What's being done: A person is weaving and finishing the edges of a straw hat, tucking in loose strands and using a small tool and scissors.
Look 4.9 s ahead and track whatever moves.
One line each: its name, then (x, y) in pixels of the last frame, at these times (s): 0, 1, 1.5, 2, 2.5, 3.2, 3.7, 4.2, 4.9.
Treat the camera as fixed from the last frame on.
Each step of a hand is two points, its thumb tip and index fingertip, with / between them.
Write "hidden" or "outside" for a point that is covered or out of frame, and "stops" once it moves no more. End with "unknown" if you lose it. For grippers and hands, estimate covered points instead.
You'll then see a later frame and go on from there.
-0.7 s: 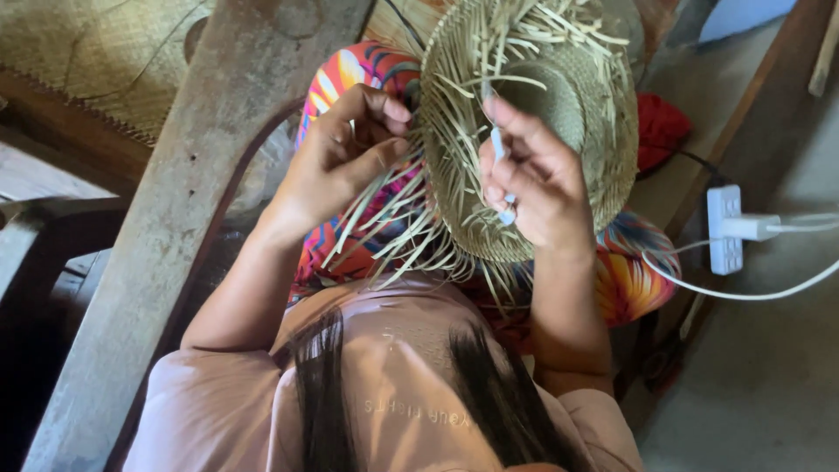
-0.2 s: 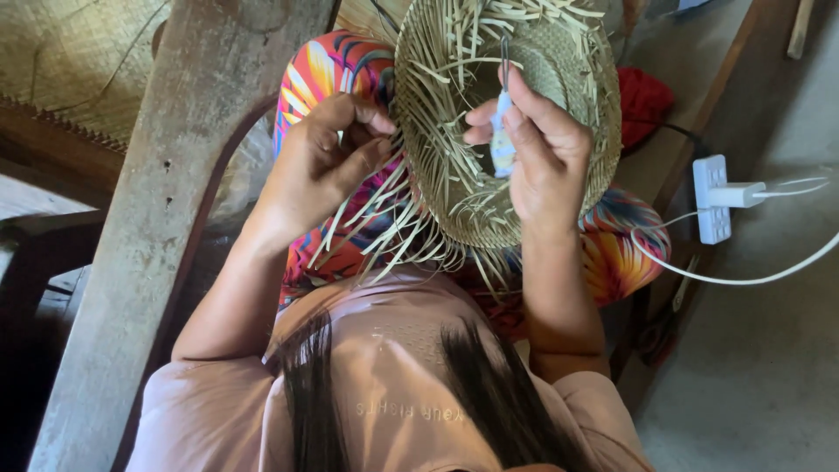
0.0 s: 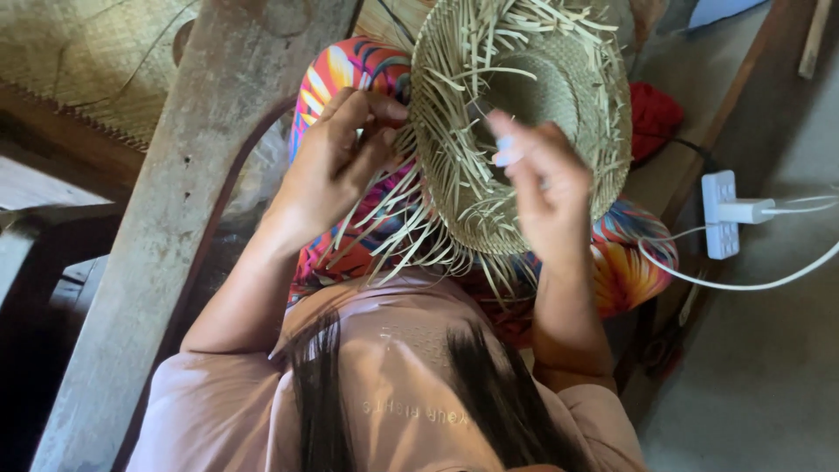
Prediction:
woven straw hat: (522, 115) (562, 151) (523, 149) (511, 142) (505, 129) (510, 124) (513, 129) (518, 135) (522, 138)
small metal tool with pale blue handle: (499, 142) (535, 188) (480, 199) (512, 170) (434, 162) hidden hidden hidden hidden
left hand: (385, 134)/(401, 122) (367, 193)/(368, 158) (362, 150)/(363, 145) (387, 128)/(392, 118) (399, 129)/(383, 119) (406, 130)/(385, 122) (383, 129)/(387, 125) (381, 143)/(379, 135) (388, 144)/(377, 133)
right hand: (509, 150)/(499, 120) (497, 189)/(517, 208) (455, 199)/(485, 218) (519, 206)/(517, 180) (443, 167)/(423, 134) (432, 159)/(424, 135) (415, 168)/(408, 144) stops

